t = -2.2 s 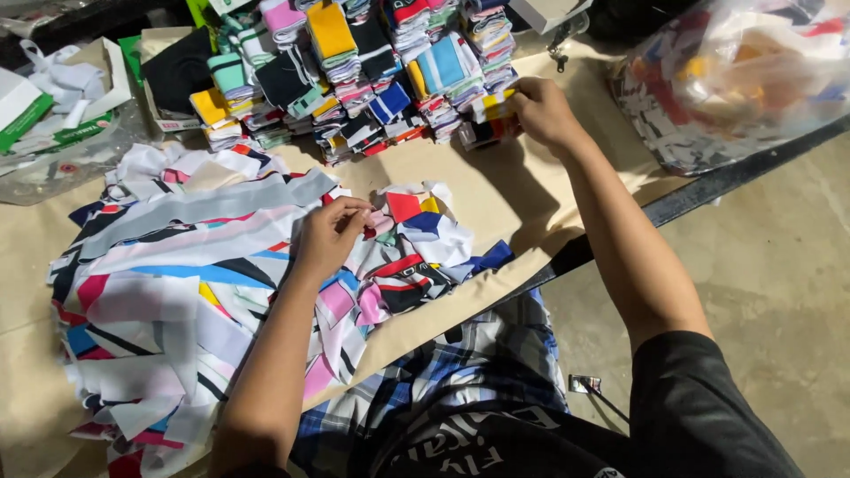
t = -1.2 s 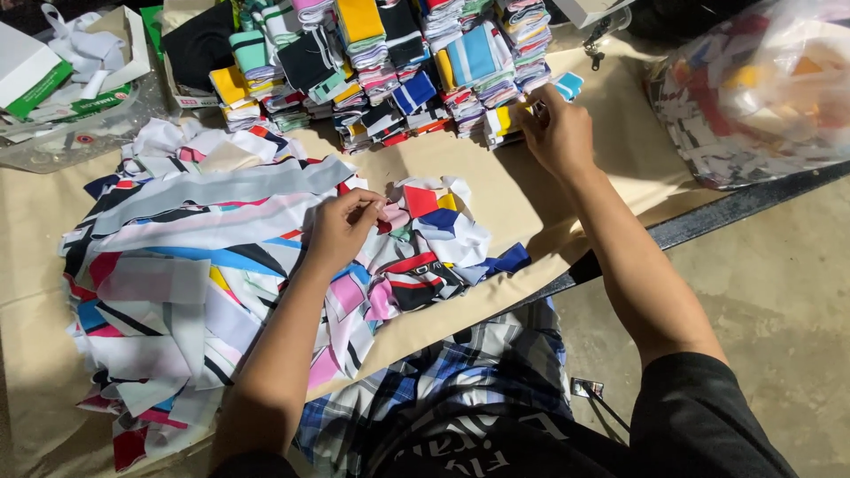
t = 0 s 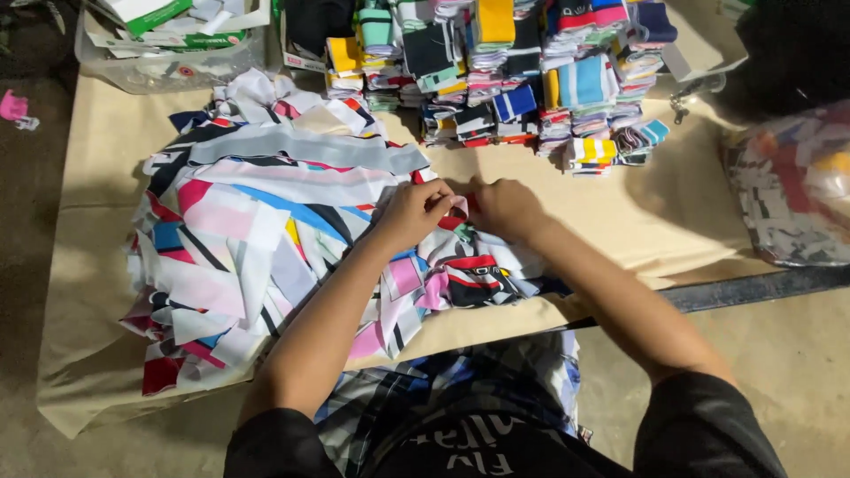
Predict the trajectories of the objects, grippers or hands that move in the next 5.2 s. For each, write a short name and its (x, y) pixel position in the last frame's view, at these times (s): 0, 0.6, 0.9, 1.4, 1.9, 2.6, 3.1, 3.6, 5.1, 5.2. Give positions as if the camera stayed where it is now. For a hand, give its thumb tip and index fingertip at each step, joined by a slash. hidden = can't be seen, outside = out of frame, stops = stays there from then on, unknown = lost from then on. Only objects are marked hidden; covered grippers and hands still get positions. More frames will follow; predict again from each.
red and pink fabric strip: (454, 210) (447, 206) (462, 203) (465, 191) (482, 162) (489, 162) (468, 183) (457, 189) (507, 161) (514, 160)
left hand: (452, 199)/(451, 204) (429, 169)/(437, 167) (438, 175)/(445, 176) (464, 193)/(453, 172) (443, 179)/(441, 180) (453, 193)/(451, 185) (444, 194)/(454, 187) (447, 181)/(443, 196) (456, 180)/(442, 211) (461, 182)/(449, 211)
right hand: (466, 211)/(475, 191) (448, 208)/(444, 219) (467, 189)/(466, 183) (481, 172)/(470, 180) (515, 148)/(507, 151) (527, 142)/(520, 145) (492, 169)/(484, 156) (483, 171)/(478, 167) (580, 135)/(571, 143) (586, 135)/(576, 143)

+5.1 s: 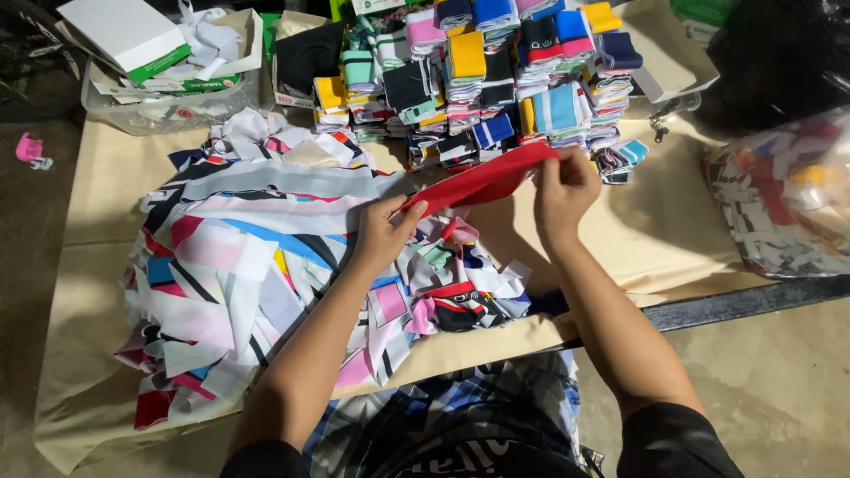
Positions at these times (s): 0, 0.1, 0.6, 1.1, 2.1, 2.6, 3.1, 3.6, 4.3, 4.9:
red and pink fabric strip: (481, 181) (487, 179) (454, 202) (451, 205) (450, 210) (450, 207) (451, 211) (450, 212) (447, 217) (443, 207)
left hand: (431, 200)/(418, 231) (436, 202)/(426, 231) (432, 220)/(431, 212) (433, 227)/(429, 209) (440, 231)/(441, 224) (436, 220)/(429, 217) (428, 219)/(436, 205) (431, 215)/(433, 195) (432, 222)/(439, 212) (409, 199)/(413, 195)
right hand: (552, 153)/(543, 160) (557, 153)/(548, 161) (479, 193)/(471, 180) (465, 195)/(470, 194) (460, 195)/(454, 175) (456, 197)/(456, 174) (451, 201)/(449, 178) (449, 208)/(447, 184) (444, 222)/(439, 202) (465, 211)/(458, 214)

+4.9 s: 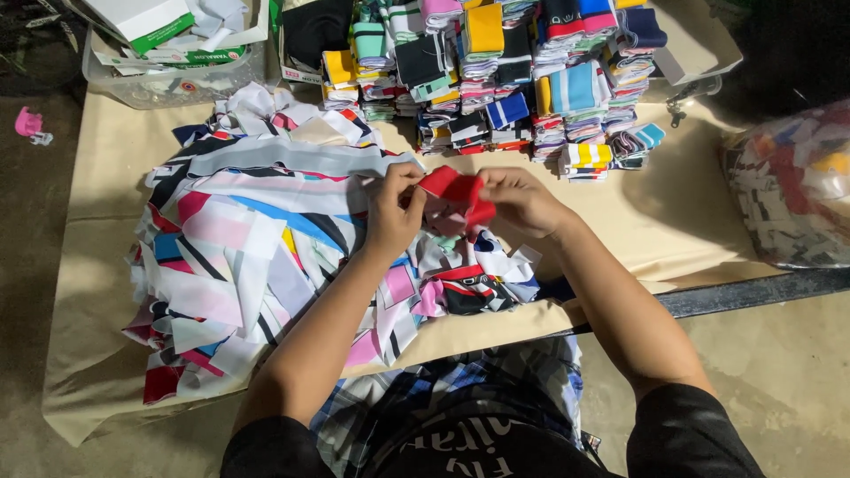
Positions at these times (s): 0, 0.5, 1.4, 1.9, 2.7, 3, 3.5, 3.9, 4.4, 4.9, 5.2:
red and pink fabric strip: (456, 190) (474, 175) (430, 191) (428, 189) (435, 188) (460, 194) (469, 192) (451, 187) (433, 191) (429, 195) (423, 196)
left hand: (420, 181)/(425, 176) (427, 200)/(429, 215) (408, 174)/(415, 167) (399, 170)/(402, 155) (418, 173)/(413, 154) (435, 192)/(441, 184) (439, 199)/(442, 206) (424, 203)/(433, 172) (421, 180)/(419, 167) (413, 172)/(403, 151) (400, 180)/(394, 162)
right hand: (478, 195)/(470, 197) (495, 189)/(470, 156) (457, 210)/(443, 187) (458, 210)/(448, 205) (462, 209)/(445, 181) (470, 197)/(458, 146) (475, 183)/(457, 158) (468, 208)/(451, 173) (455, 212)/(448, 186) (453, 225)/(451, 204) (457, 218)/(451, 214)

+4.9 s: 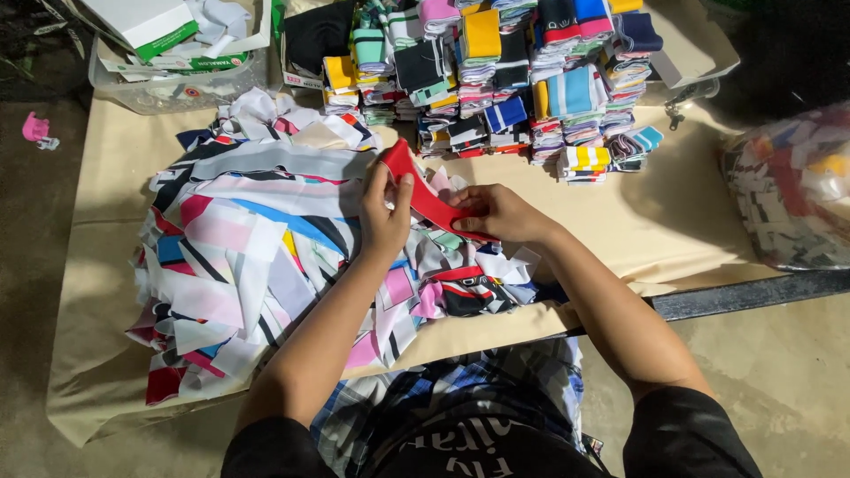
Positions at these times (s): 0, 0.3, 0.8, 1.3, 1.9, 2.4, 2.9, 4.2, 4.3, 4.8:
red and pink fabric strip: (428, 198) (422, 199) (429, 206) (470, 201) (469, 187) (489, 166) (483, 175) (442, 186) (443, 186) (461, 218)
left hand: (411, 175)/(402, 155) (399, 183)/(393, 165) (397, 186)/(407, 169) (429, 204)/(444, 200) (428, 211)/(425, 224) (467, 226)/(466, 227) (449, 211)/(453, 221) (419, 185)/(424, 170) (422, 184)/(423, 171) (456, 200)/(468, 184)
right hand: (451, 228)/(450, 207) (455, 221)/(449, 216) (460, 225)/(450, 221) (477, 183)/(472, 192) (477, 192)/(463, 147) (500, 168)/(503, 118) (493, 187)/(482, 138) (447, 189)/(448, 199) (445, 188)/(446, 201) (445, 202)/(448, 213)

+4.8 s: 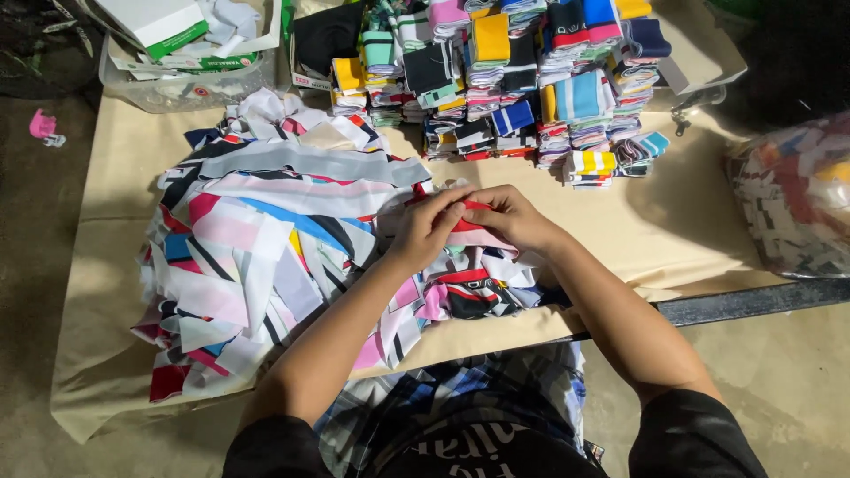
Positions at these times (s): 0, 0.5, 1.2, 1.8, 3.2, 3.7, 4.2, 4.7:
red and pink fabric strip: (469, 220) (461, 200) (453, 207) (450, 205) (449, 212) (447, 214) (443, 209) (495, 172)
left hand: (464, 202)/(475, 187) (448, 193)/(451, 187) (463, 207)/(463, 190) (454, 197)/(444, 198) (459, 211)/(457, 206) (460, 212)/(455, 209) (455, 209)/(452, 204) (455, 205)/(447, 207)
right hand: (453, 204)/(456, 215) (455, 194)/(463, 203) (460, 208)/(456, 195) (461, 200)/(463, 174) (465, 195)/(459, 189) (466, 199)/(461, 192) (460, 201)/(461, 196) (570, 127)/(567, 128)

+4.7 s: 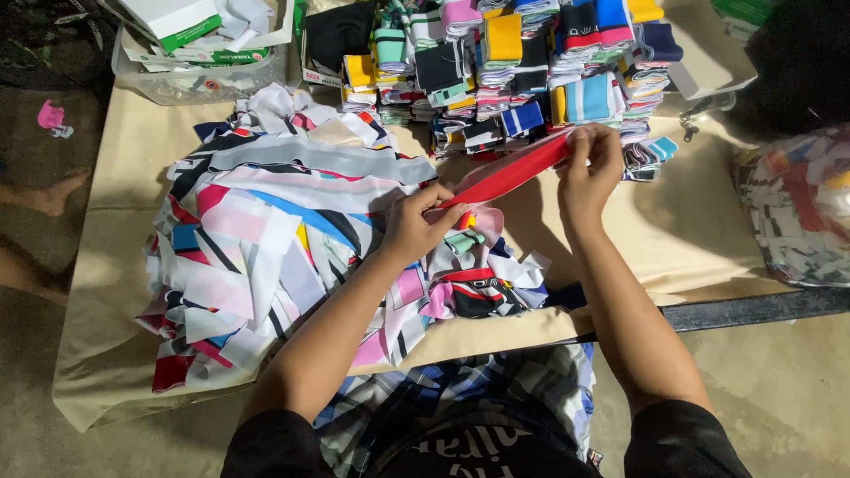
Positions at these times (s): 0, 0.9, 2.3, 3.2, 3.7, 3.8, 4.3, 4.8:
red and pink fabric strip: (507, 173) (479, 160) (492, 165) (487, 162) (483, 165) (480, 165) (493, 162) (507, 190)
left hand: (466, 205)/(458, 206) (406, 168)/(404, 162) (415, 184)/(415, 182) (414, 184)/(415, 168) (409, 181)/(423, 161) (408, 181)/(420, 158) (420, 176)/(421, 170) (442, 233)/(468, 224)
right hand: (584, 130)/(581, 131) (563, 136)/(560, 140) (575, 134)/(571, 135) (579, 133)/(577, 138) (573, 146)/(572, 151) (573, 147)/(571, 153) (591, 133)/(581, 137) (583, 133)/(579, 135)

